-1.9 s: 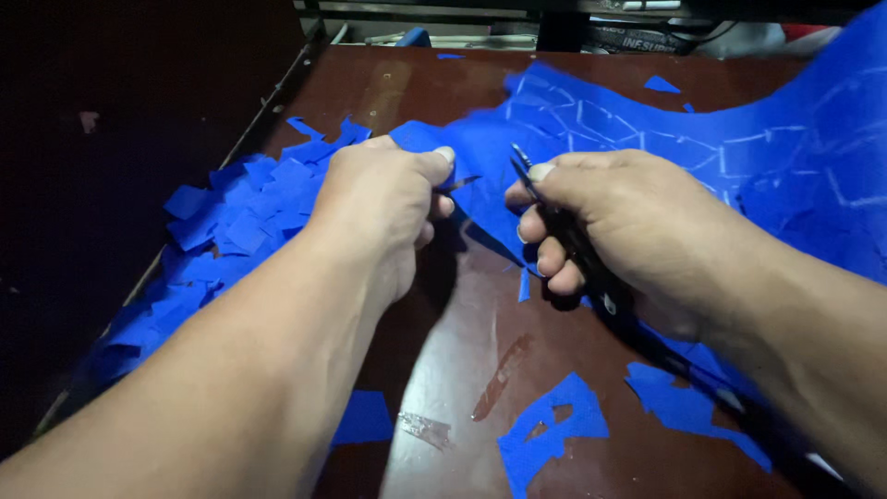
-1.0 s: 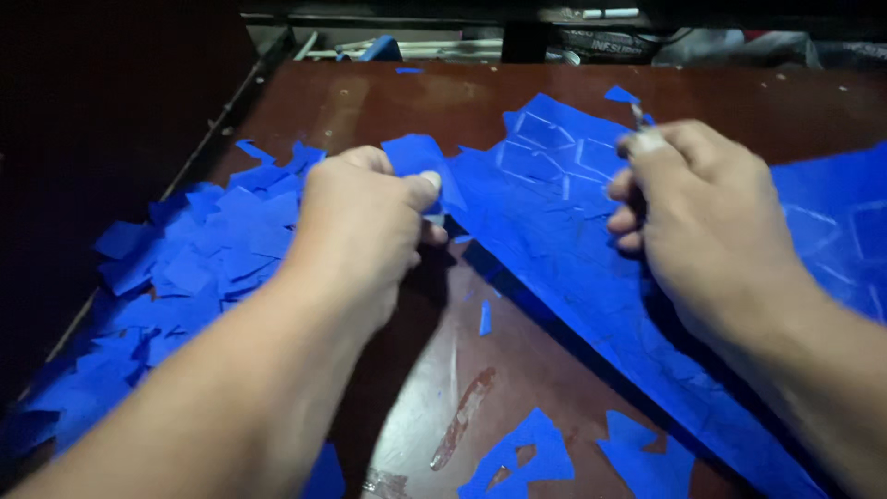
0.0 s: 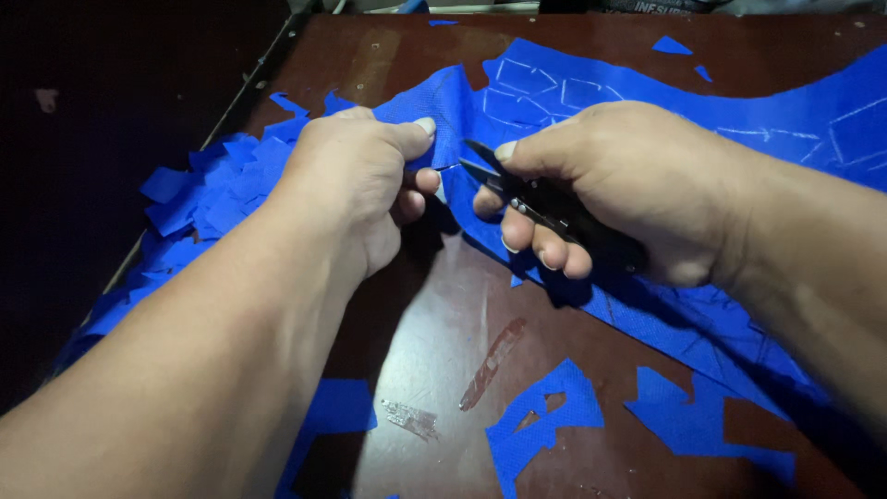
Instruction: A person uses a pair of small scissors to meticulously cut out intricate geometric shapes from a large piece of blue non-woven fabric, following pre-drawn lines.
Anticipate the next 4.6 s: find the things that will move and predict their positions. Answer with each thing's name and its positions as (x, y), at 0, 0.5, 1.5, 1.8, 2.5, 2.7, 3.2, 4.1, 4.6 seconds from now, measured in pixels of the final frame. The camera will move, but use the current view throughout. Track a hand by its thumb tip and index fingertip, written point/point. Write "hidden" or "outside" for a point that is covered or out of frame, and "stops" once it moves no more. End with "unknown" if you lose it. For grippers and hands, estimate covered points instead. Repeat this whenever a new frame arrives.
small black scissors: (541, 202) (524, 197) (511, 180) (510, 174) (507, 181) (507, 182) (498, 167) (505, 167) (497, 161)
large blue fabric sheet with drawn shapes: (721, 132) (710, 138) (707, 149) (704, 148) (698, 146) (690, 142) (661, 122) (672, 120) (671, 124)
left hand: (432, 122)/(396, 129) (443, 139)/(384, 114) (459, 150)/(437, 131) (461, 154)/(433, 132) (455, 148)/(427, 137) (455, 152)/(414, 144) (448, 137)/(426, 142) (429, 124)/(406, 126) (444, 131)/(416, 140)
right hand: (505, 157)/(484, 215) (491, 158)/(479, 204) (492, 146)/(487, 189) (498, 147)/(494, 186) (493, 149)/(476, 193) (485, 144)/(474, 193) (482, 148)/(470, 179) (490, 136)/(479, 182) (482, 139)/(512, 192)

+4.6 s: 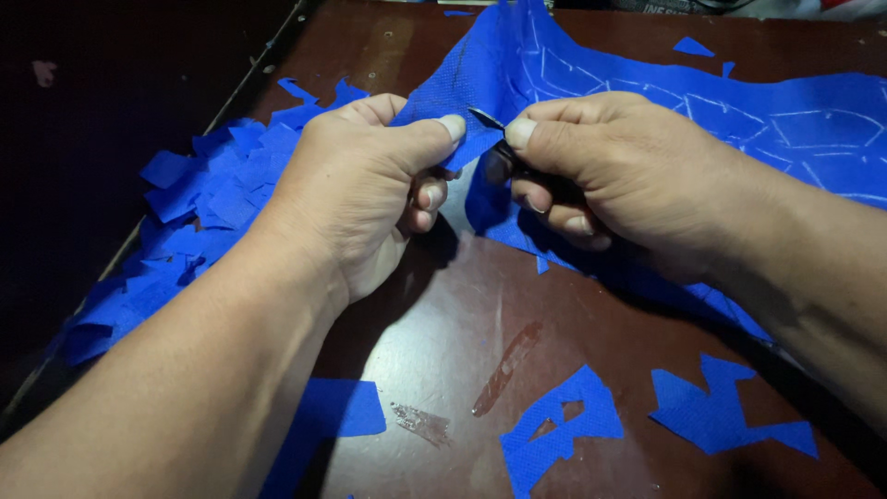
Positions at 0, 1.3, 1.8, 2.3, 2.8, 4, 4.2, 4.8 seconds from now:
small black scissors: (518, 155) (504, 146) (495, 143) (491, 139) (512, 141) (696, 72) (707, 75) (714, 184)
large blue fabric sheet with drawn shapes: (707, 122) (704, 120) (701, 120) (702, 121) (753, 242) stops
small blue fabric piece: hidden hidden hidden (479, 160) (471, 146) (565, 96) (584, 100) (631, 96)
left hand: (464, 122)/(435, 130) (480, 142)/(441, 140) (483, 158)/(452, 152) (485, 164)/(454, 159) (479, 144)/(443, 147) (556, 119)/(544, 77) (577, 109)/(550, 111) (640, 105)/(614, 110)
right hand: (503, 132)/(533, 188) (499, 139)/(528, 179) (495, 143)/(516, 181) (491, 131)/(509, 174) (499, 115)/(518, 171) (707, 90)/(660, 105) (714, 94)/(673, 111) (720, 117)/(666, 132)

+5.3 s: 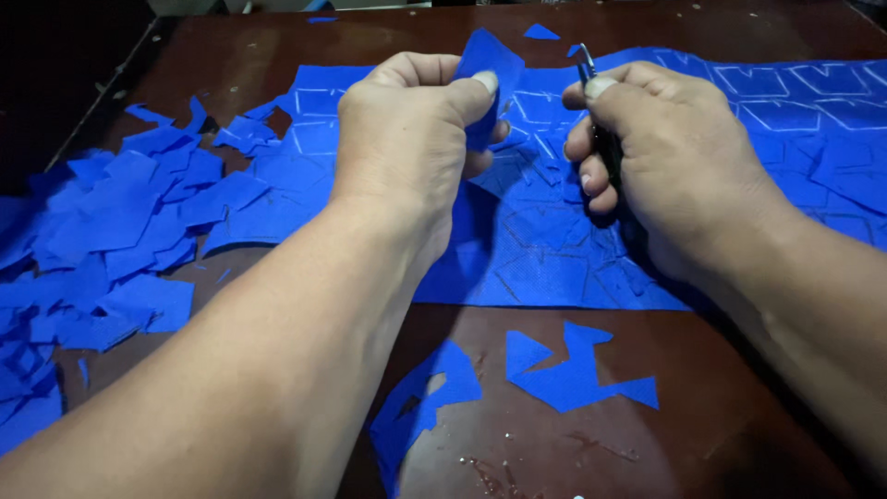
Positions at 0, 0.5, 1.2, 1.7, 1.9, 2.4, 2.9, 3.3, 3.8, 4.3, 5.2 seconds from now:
small black scissors: (603, 136) (584, 146) (550, 127) (549, 113) (548, 107) (546, 97) (563, 105) (593, 99) (600, 95) (605, 155) (562, 151)
small blue fabric piece: (489, 78) (506, 105) (509, 113) (514, 116) (518, 123) (520, 130) (515, 114) (510, 112) (520, 126) (521, 115) (486, 90)
left hand: (493, 74)/(471, 76) (515, 83)/(497, 99) (519, 96)/(501, 103) (526, 97)/(506, 107) (533, 100)/(512, 112) (540, 106)/(518, 116) (520, 118)/(510, 115) (520, 123)/(502, 111) (529, 135)/(511, 109) (515, 101)/(459, 125) (494, 90)/(474, 103)
right hand: (590, 91)/(565, 99) (578, 94)/(546, 126) (553, 117)/(553, 159) (552, 113)/(553, 157) (552, 105)/(552, 154) (548, 103)/(559, 142) (563, 103)/(546, 125) (559, 88)/(549, 113) (549, 139)/(565, 119) (605, 48)/(557, 111) (553, 113)/(523, 149)

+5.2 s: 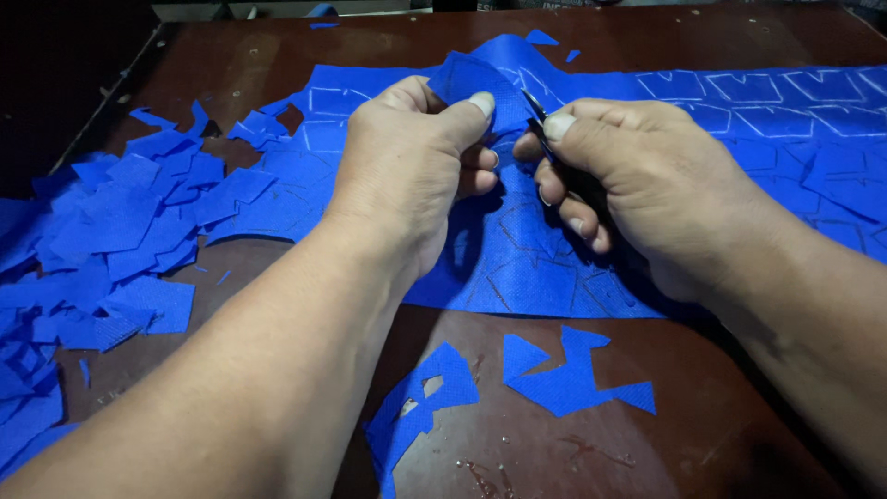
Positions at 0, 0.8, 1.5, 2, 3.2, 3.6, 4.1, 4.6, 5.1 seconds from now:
small black scissors: (557, 155) (553, 156) (542, 131) (539, 122) (539, 150) (533, 140) (569, 123) (597, 163) (569, 166)
small blue fabric piece: (482, 94) (483, 94) (493, 101) (489, 99) (503, 88) (502, 90) (517, 120) (510, 115) (508, 116)
left hand: (491, 95)/(471, 107) (492, 98)/(467, 114) (507, 105)/(460, 127) (514, 112)/(464, 129) (506, 109)/(478, 128) (502, 108)/(479, 119) (519, 117)/(475, 113) (487, 115)/(474, 109) (507, 114)/(498, 101)
right hand: (548, 117)/(519, 153) (542, 120)/(522, 154) (542, 123)/(544, 160) (540, 126)/(548, 162) (540, 136)/(521, 168) (537, 145)/(521, 170) (536, 175)/(545, 154) (590, 96)/(551, 113) (554, 118)/(533, 157)

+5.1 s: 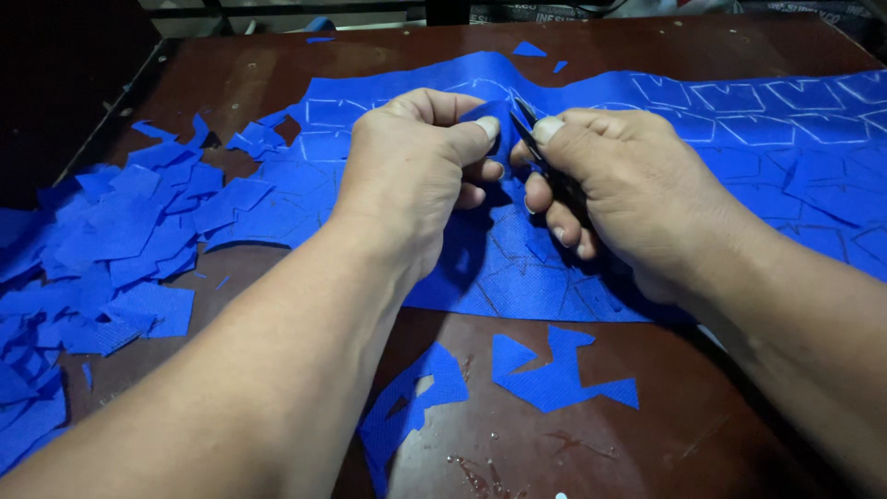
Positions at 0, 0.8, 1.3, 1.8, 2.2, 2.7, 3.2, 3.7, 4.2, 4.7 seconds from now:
small black scissors: (554, 172) (524, 136) (530, 126) (572, 114) (599, 161) (560, 178) (530, 133) (529, 130) (533, 126) (588, 158)
small blue fabric piece: (496, 125) (505, 136) (509, 128) (514, 141) (506, 133) (503, 134) (509, 144) (510, 146) (511, 147) (523, 155)
left hand: (495, 122)/(486, 111) (511, 121)/(494, 125) (520, 121)/(503, 128) (523, 167)/(522, 132) (506, 122)/(467, 126) (505, 109)/(465, 132) (514, 112)/(472, 137) (515, 113)/(472, 137) (518, 112)/(481, 138) (519, 163)/(523, 146)
right hand: (539, 126)/(520, 163) (525, 132)/(527, 169) (532, 126)/(536, 165) (529, 144)/(538, 133) (606, 72)/(541, 125) (537, 133)/(540, 180) (529, 134)/(542, 185) (528, 132)/(544, 181) (531, 130)/(543, 170) (551, 97)/(546, 116)

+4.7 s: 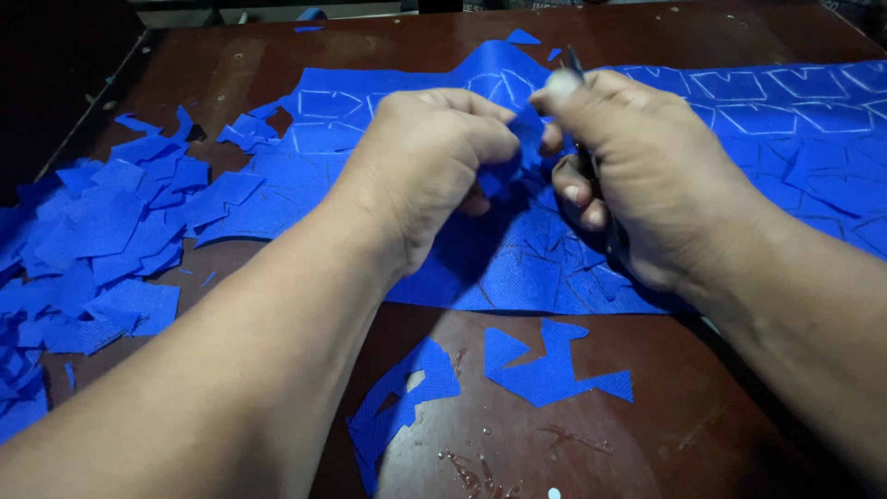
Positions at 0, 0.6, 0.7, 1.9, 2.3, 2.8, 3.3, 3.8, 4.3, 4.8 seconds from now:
small black scissors: (582, 146) (571, 161) (568, 163) (532, 105) (540, 103) (585, 149) (578, 172) (572, 180) (504, 130) (537, 117)
small blue fabric piece: (516, 144) (487, 100) (487, 100) (490, 100) (495, 103) (448, 93) (404, 74) (312, 132) (456, 174) (475, 169)
left hand: (512, 152)/(516, 134) (484, 95)/(463, 116) (482, 92)/(462, 113) (498, 104)/(470, 121) (500, 104)/(471, 122) (384, 23)/(428, 88) (399, 88)/(369, 78) (340, 152)/(307, 138) (473, 219)/(441, 207) (477, 192)/(430, 184)
right hand: (544, 83)/(539, 103) (554, 94)/(512, 134) (550, 95)/(510, 136) (535, 104)/(525, 151) (542, 98)/(541, 137) (581, 77)/(534, 111) (561, 90)/(529, 107) (546, 102)/(521, 122) (468, 171)/(453, 146) (485, 162)/(501, 152)

